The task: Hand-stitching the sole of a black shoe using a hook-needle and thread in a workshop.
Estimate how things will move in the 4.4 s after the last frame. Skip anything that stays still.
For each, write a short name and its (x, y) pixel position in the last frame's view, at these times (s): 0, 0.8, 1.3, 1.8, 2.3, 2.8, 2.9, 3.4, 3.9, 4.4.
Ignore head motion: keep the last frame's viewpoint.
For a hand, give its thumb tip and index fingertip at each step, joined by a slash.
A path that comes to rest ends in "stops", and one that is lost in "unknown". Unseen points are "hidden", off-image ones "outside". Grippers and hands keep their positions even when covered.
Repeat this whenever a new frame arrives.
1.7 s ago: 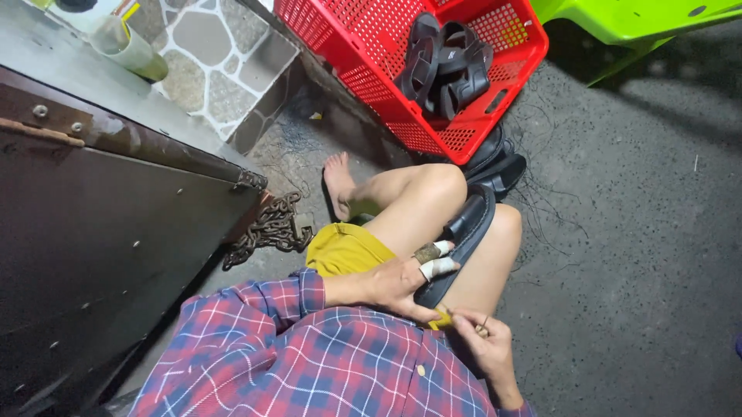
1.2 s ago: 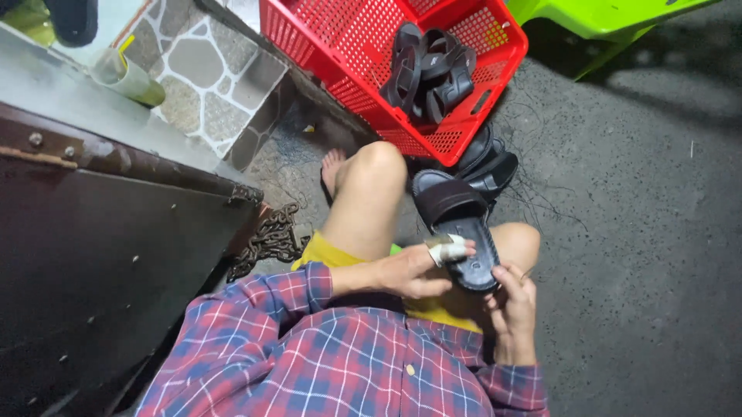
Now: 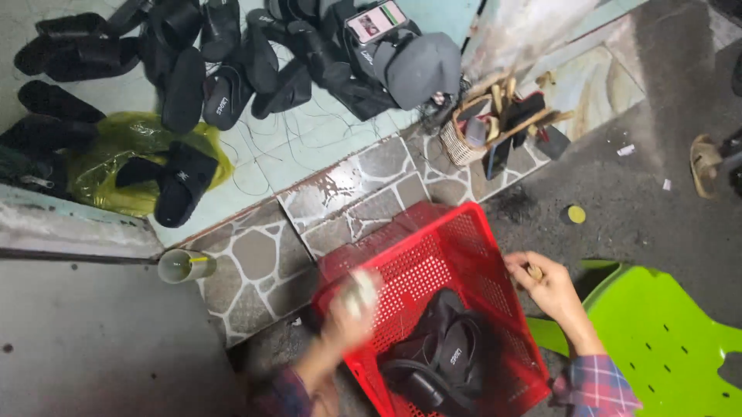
hook needle with wooden handle: (532, 270) (406, 17) (405, 6) outside outside (401, 38) (382, 81) (401, 215) (443, 376) (433, 380)
left hand: (388, 291)/(363, 286) (337, 157)/(313, 133) (334, 166)/(314, 129) (337, 171)/(314, 132) (338, 172)/(315, 134) (337, 175)/(313, 137) (335, 178)/(313, 138) (335, 173)/(313, 132) (297, 192)/(294, 181) (282, 225)/(273, 235)
right hand: (508, 271)/(504, 265) (393, 24)/outside (391, 24)/outside (393, 29)/outside outside (382, 41)/(388, 30) (361, 82)/(364, 75) (376, 215)/(381, 198) (424, 376)/(421, 358) (417, 378)/(415, 363)

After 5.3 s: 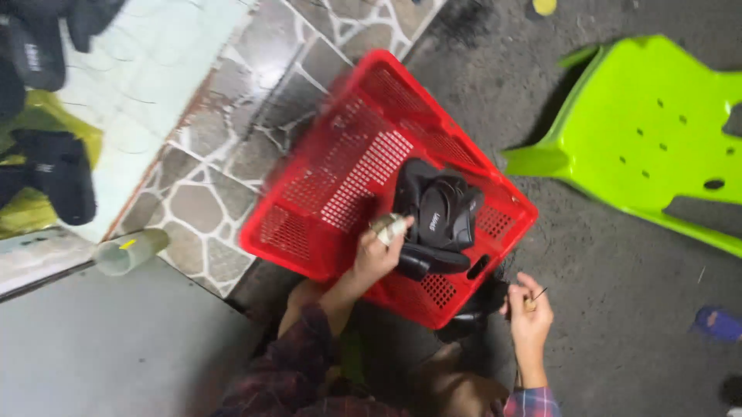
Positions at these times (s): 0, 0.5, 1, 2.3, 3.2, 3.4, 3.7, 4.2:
black slide sandal with stitched sole: (430, 261) (430, 261) (430, 261) (458, 362) (449, 364) (449, 381) (430, 361) (411, 335)
hook needle with wooden handle: (531, 302) (541, 308) (532, 343) outside outside outside outside hidden
left hand: (400, 226)/(408, 215) (420, 230)/(428, 221) (433, 256)/(416, 263) (424, 367)/(429, 363) (399, 392)/(403, 353) (409, 392)/(414, 358) (373, 380)/(383, 354) (381, 360)/(376, 357)
right hand: (513, 286)/(518, 275) (527, 293)/(530, 288) (521, 330)/(523, 326) outside/(516, 400) (495, 406)/(497, 401) outside/(499, 413) outside/(473, 405) outside/(455, 386)

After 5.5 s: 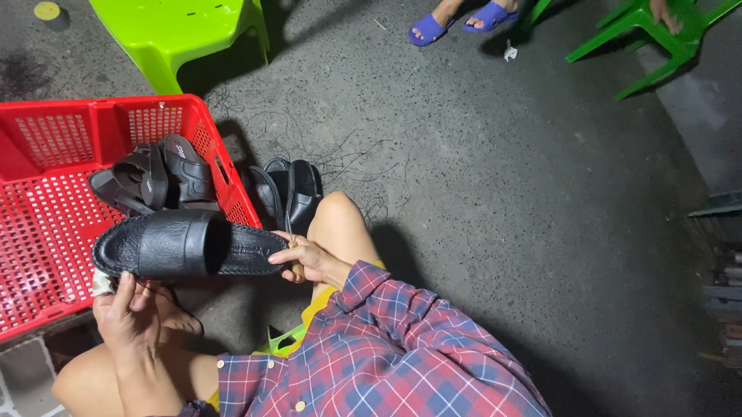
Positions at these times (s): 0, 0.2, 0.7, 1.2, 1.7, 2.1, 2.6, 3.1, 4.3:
black slide sandal with stitched sole: (189, 246) (189, 246) (188, 248) (188, 249) (187, 249) (187, 250) (193, 254) (230, 254) (268, 241)
hook needle with wooden handle: (293, 251) (293, 253) (293, 254) (293, 255) (293, 256) (293, 257) (304, 265) (341, 276) (366, 264)
left hand: (129, 272)/(117, 261) (128, 272)/(117, 269) (128, 274)/(115, 267) (129, 275)/(116, 268) (128, 277)/(117, 271) (127, 277)/(114, 263) (129, 279)/(116, 264) (166, 276)/(152, 260) (181, 263)/(173, 244)
right hand: (271, 260)/(263, 241) (270, 260)/(263, 241) (270, 261)/(264, 244) (270, 262)/(264, 245) (270, 263)/(263, 246) (270, 264)/(264, 246) (280, 275)/(271, 246) (318, 287)/(317, 248) (351, 272)/(346, 253)

